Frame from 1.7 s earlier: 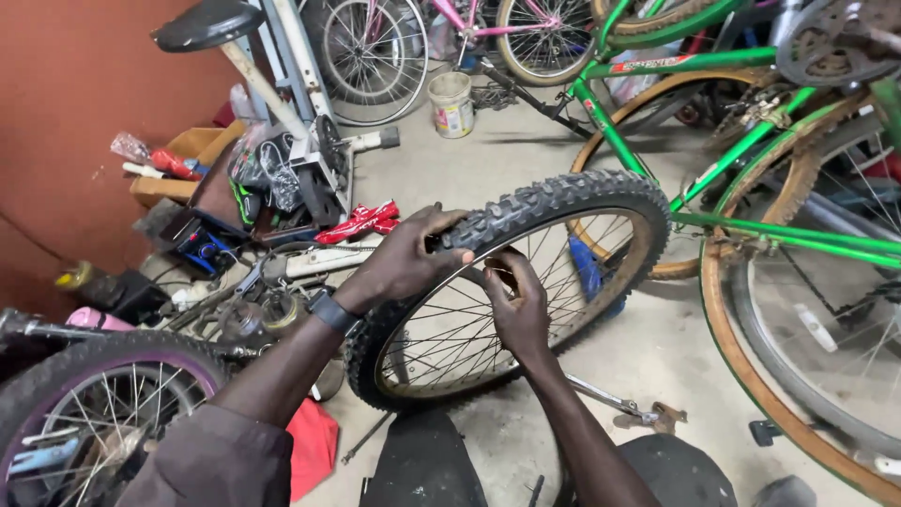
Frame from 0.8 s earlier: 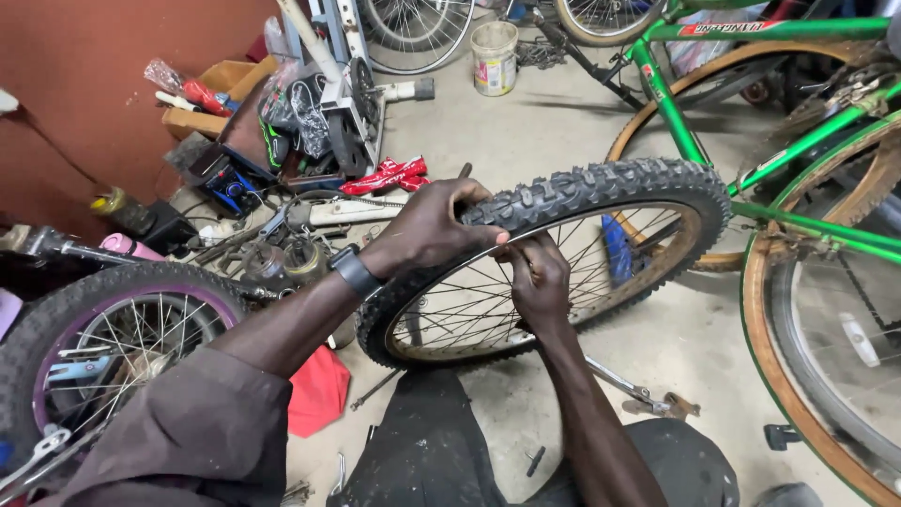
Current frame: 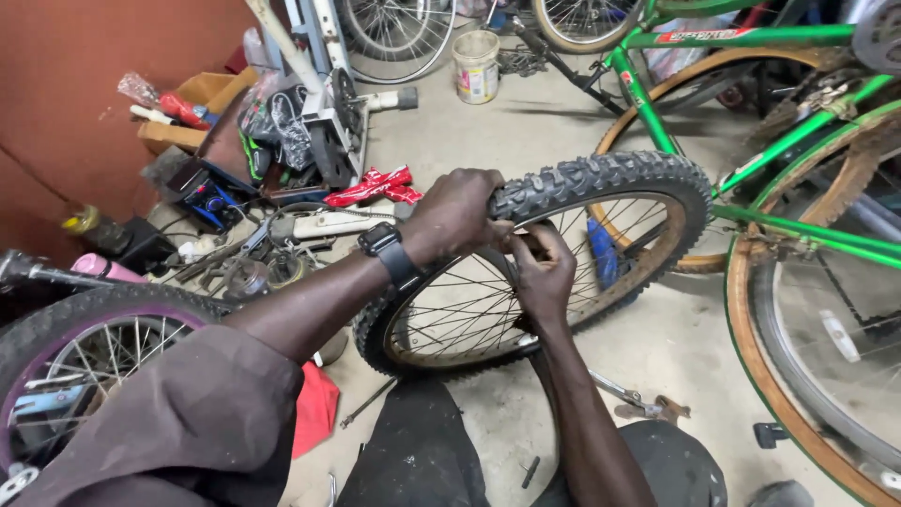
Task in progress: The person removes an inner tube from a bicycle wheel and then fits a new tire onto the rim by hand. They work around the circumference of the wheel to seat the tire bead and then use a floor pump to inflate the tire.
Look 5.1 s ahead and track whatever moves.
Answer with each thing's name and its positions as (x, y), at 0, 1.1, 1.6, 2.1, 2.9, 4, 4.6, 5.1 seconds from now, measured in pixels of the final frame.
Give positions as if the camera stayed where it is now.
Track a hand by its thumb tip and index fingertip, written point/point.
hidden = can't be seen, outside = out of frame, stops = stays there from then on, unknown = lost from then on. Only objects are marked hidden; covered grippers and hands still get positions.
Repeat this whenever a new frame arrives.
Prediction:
bicycle wheel with knobby black tire: (532, 265) (528, 256) (522, 249) (519, 250) (525, 261) (543, 232) (555, 226) (549, 219)
left hand: (508, 238)/(499, 204) (511, 211)/(505, 172) (512, 205)/(510, 168) (515, 207)/(512, 165) (538, 213)/(531, 171) (547, 204)/(538, 160) (558, 204)/(542, 157) (544, 202)/(530, 151)
right hand: (509, 236)/(516, 222) (515, 225)/(504, 218) (513, 217)/(505, 209) (516, 216)/(506, 215) (534, 223)/(518, 219) (550, 223)/(541, 215) (545, 212)/(527, 212) (546, 218)/(536, 224)

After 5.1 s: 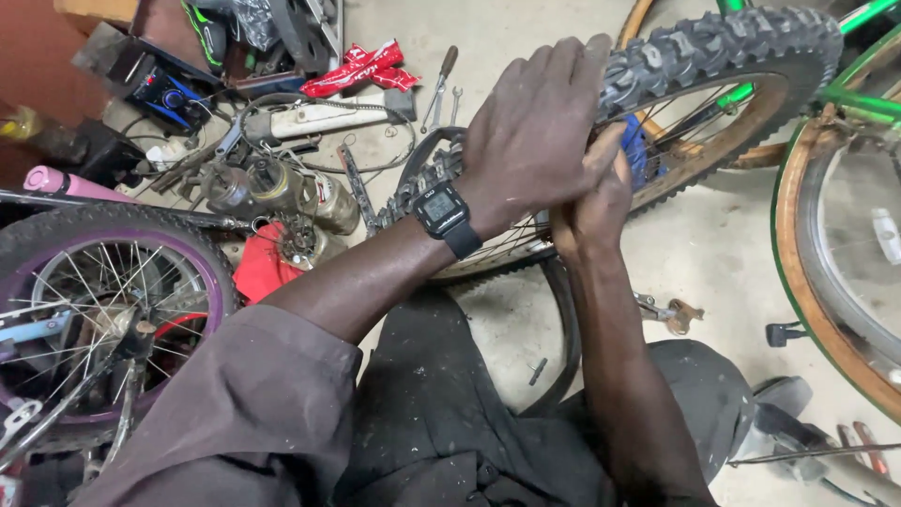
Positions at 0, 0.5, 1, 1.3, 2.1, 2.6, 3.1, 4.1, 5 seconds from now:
bicycle wheel with knobby black tire: (617, 148) (616, 151) (638, 153) (645, 150) (645, 199) (673, 227) (657, 231) (635, 222) (630, 217)
left hand: (612, 122)/(598, 39) (629, 132)/(594, 47) (642, 161)/(628, 81) (659, 156)/(641, 84) (680, 128)/(657, 57) (706, 143)/(684, 70) (684, 146)/(666, 80) (663, 143)/(644, 85) (651, 151)/(641, 86)
right hand: (609, 143)/(594, 153) (599, 167)/(582, 170) (592, 207)/(580, 187) (607, 200)/(598, 177) (648, 135)/(630, 142) (664, 153)/(654, 151) (659, 140)/(644, 145) (655, 147)/(639, 142) (637, 156)/(622, 156)

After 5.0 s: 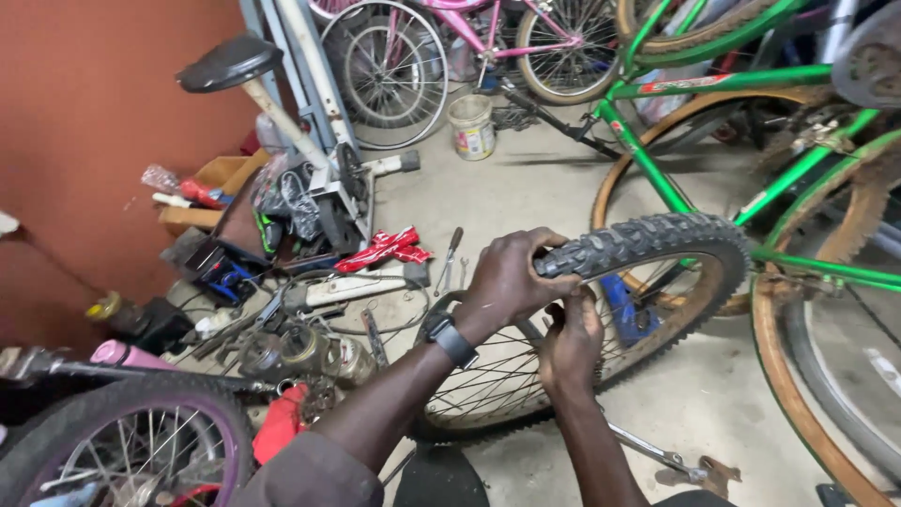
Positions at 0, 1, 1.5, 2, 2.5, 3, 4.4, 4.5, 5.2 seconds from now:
bicycle wheel with knobby black tire: (577, 328) (553, 347) (553, 345) (550, 344) (548, 340) stops
left hand: (578, 285)/(566, 247) (564, 314)/(557, 268) (561, 314)/(557, 269) (552, 306)/(546, 258) (548, 303)/(542, 254) (551, 293)/(543, 254) stops
right hand: (574, 288)/(564, 289) (575, 317)/(559, 303) (570, 316)/(562, 308) (556, 302)/(557, 293) (544, 309)/(558, 298) (562, 300)/(550, 293) (548, 299)/(551, 290) (552, 297)/(545, 295) (547, 292)/(542, 292)

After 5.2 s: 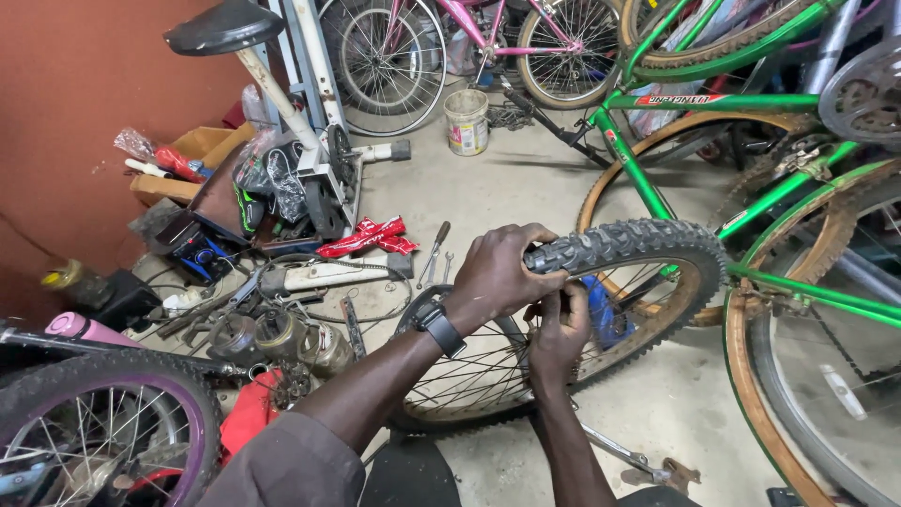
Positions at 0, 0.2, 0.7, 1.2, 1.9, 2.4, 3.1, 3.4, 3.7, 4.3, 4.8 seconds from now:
bicycle wheel with knobby black tire: (555, 324) (561, 326) (572, 312) (604, 328) (624, 308) (555, 310) (578, 316) (584, 315) (579, 305) stops
small metal valve nut: hidden hidden hidden hidden hidden hidden (579, 285) (572, 278) (566, 272) hidden hidden
left hand: (566, 280)/(553, 244) (571, 282)/(557, 246) (569, 293)/(557, 242) (575, 301)/(570, 245) (610, 287)/(597, 233) (552, 260)/(545, 219) (560, 273)/(550, 267) (561, 277)/(552, 272) (568, 271)/(555, 267) (574, 273)/(564, 269) (570, 272)/(563, 249)
right hand: (555, 283)/(550, 282) (559, 291)/(557, 286) (567, 298)/(556, 291) (700, 402)/(692, 387) outside (646, 386)/(655, 380) (594, 293)/(596, 282) (584, 291)/(585, 282) stops

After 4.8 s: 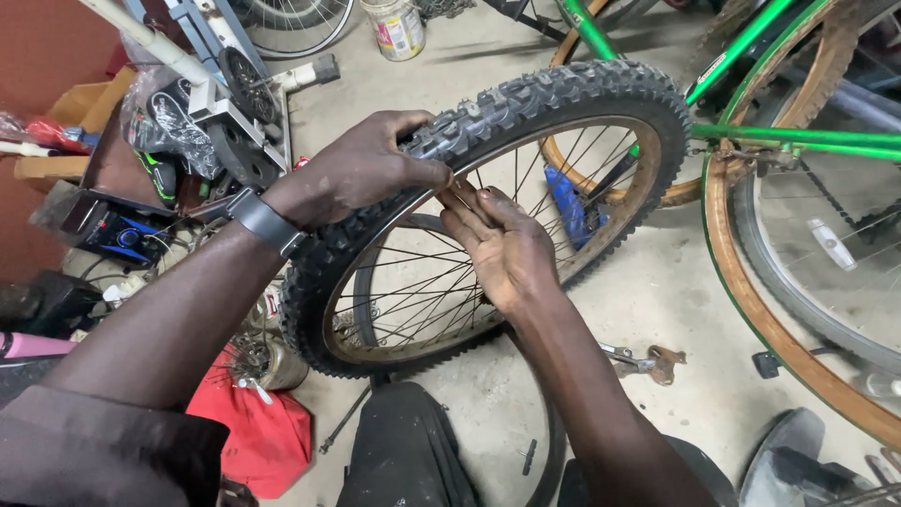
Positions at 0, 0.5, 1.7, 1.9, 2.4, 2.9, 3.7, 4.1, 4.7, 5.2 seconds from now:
left hand: (449, 180)/(445, 151) (450, 184)/(441, 159) (460, 181)/(452, 153) (466, 181)/(455, 151) (470, 188)/(456, 162) (469, 189)/(450, 160) (475, 188)/(458, 157) (471, 187)/(455, 157) (476, 188)/(460, 158) (475, 179)/(462, 121)
right hand: (486, 196)/(483, 189) (486, 200)/(493, 192) (468, 195)/(477, 185) (468, 192)/(481, 185) (473, 181)/(486, 181) (470, 185)/(483, 184) (487, 178)/(492, 178) (473, 190)/(491, 181) (480, 192)/(496, 177) (485, 189)/(503, 187)

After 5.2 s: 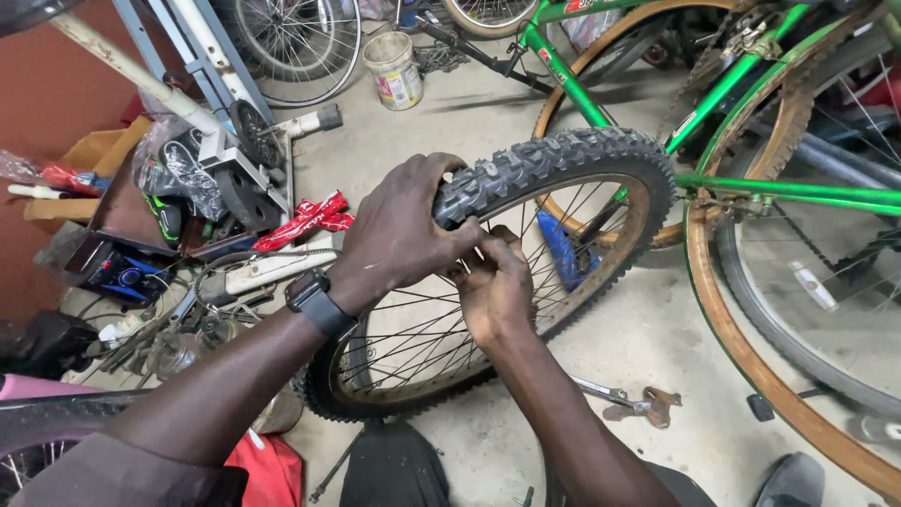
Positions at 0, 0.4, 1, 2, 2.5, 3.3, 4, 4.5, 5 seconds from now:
bicycle wheel with knobby black tire: (486, 275) (489, 273) (491, 267) (487, 283) (494, 284) (506, 288) (490, 301) (471, 308) (425, 312)
left hand: (472, 227)/(459, 173) (473, 228)/(458, 181) (471, 224)/(454, 179) (479, 231)/(462, 192) (469, 248)/(456, 211) (498, 291)/(471, 225) (506, 293)/(479, 238) (533, 279)/(507, 230) (404, 245)/(398, 214)
right hand: (480, 234)/(497, 231) (478, 231)/(493, 232) (479, 237)/(492, 233) (481, 230)/(496, 223) (475, 253)/(490, 230) (494, 295)/(485, 275) (487, 287)/(476, 273) (519, 263)/(511, 252) (637, 240)/(662, 216)

